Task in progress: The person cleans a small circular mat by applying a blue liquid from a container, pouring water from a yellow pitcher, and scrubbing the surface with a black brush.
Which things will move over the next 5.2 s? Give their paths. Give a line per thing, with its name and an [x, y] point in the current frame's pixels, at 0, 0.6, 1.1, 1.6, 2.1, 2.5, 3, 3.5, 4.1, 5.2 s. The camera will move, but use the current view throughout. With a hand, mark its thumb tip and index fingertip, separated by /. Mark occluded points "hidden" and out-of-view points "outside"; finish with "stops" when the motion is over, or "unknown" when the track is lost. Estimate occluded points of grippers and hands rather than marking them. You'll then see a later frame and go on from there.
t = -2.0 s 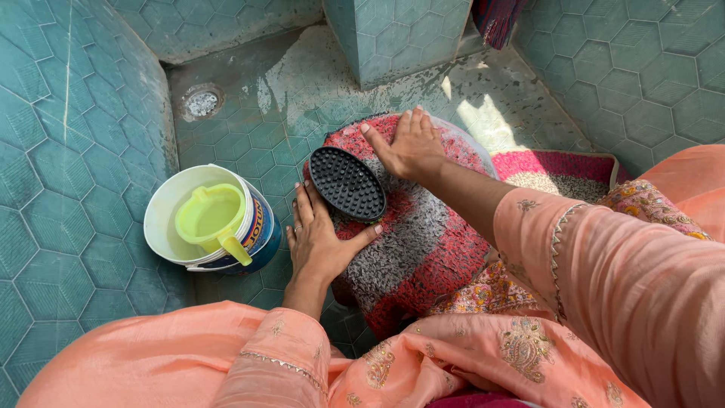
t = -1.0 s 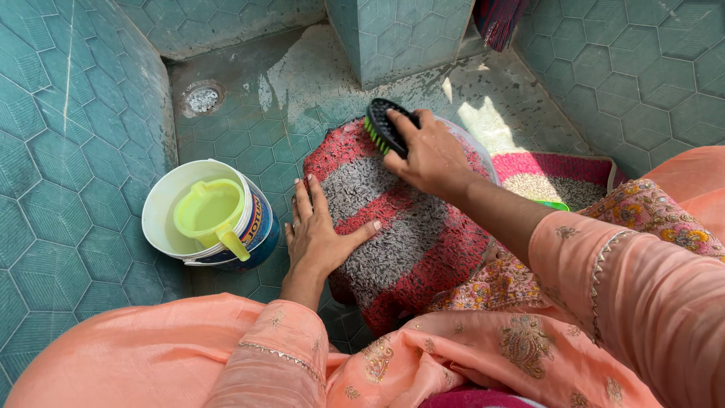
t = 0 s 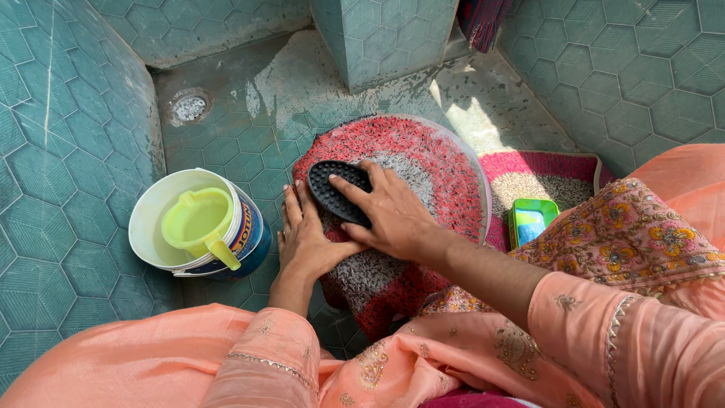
black oval scrub brush: [343, 193] [368, 188] [355, 215] [409, 178] [445, 164] [429, 171] [401, 221] [390, 242] [359, 194] [366, 148]
left hand: [369, 243]/[294, 180] [372, 248]/[296, 180] [368, 254]/[295, 178] [370, 257]/[295, 178] [367, 261]/[293, 180] [367, 261]/[293, 180] [366, 262]/[293, 180] [365, 261]/[292, 180] [362, 262]/[290, 182] [355, 265]/[286, 183]
right hand: [348, 227]/[337, 174] [371, 223]/[367, 168] [370, 238]/[368, 185] [400, 219]/[403, 167] [430, 202]/[436, 150] [430, 208]/[430, 158] [415, 261]/[402, 206] [406, 276]/[399, 221] [376, 223]/[363, 165] [373, 182]/[368, 133]

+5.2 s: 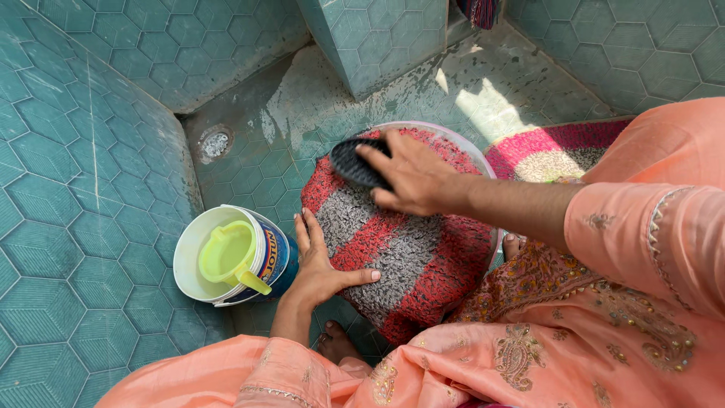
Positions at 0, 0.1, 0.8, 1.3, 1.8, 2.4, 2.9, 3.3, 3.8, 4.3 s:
black oval scrub brush: [365, 163] [340, 218] [348, 210] [390, 133] [360, 191] [363, 199] [354, 249] [385, 170] [403, 143] [366, 219]
left hand: [375, 277]/[298, 210] [376, 279]/[307, 209] [331, 285]/[296, 194] [333, 283]/[299, 189] stops
right hand: [376, 195]/[362, 149] [364, 237]/[341, 189] [369, 245]/[340, 195] [387, 176]/[372, 126] [373, 234]/[344, 184] [381, 235]/[354, 184] [379, 282]/[343, 234] [387, 211]/[372, 158] [403, 190]/[389, 136] [385, 258]/[353, 207]

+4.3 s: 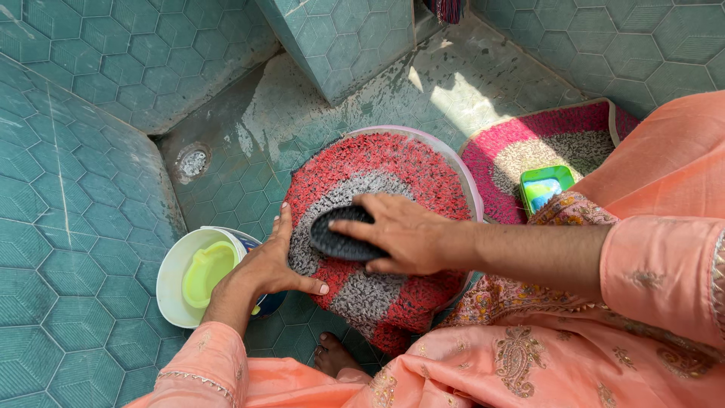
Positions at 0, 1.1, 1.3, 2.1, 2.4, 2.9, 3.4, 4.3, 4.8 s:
black oval scrub brush: [348, 233] [357, 193] [341, 265] [357, 227] [394, 149] [389, 162] [374, 292] [394, 129] [341, 202]
right hand: [372, 270]/[333, 223] [368, 235]/[344, 181] [369, 298]/[326, 253] [382, 259]/[342, 212] [397, 193]/[383, 137] [410, 204]/[377, 156] [416, 311]/[357, 268] [394, 171]/[385, 115] [368, 232]/[334, 184]

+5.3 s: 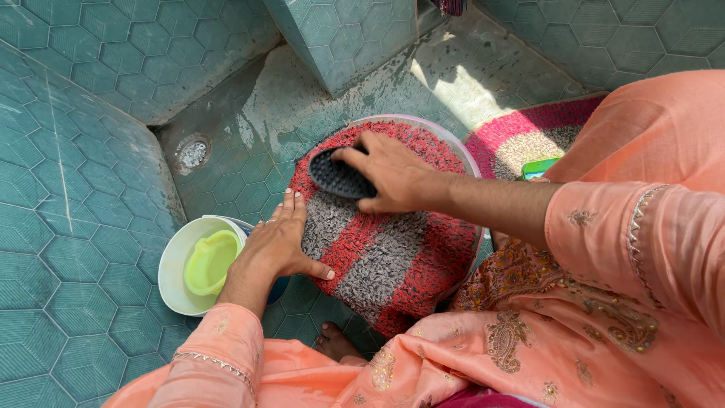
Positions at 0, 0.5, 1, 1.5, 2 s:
black oval scrub brush: [342, 173] [324, 195] [334, 206] [365, 168] [395, 137]
right hand: [361, 203]/[338, 150] [342, 225]/[322, 170] [351, 237]/[334, 180] [374, 210]/[362, 153] [394, 178]/[387, 120]

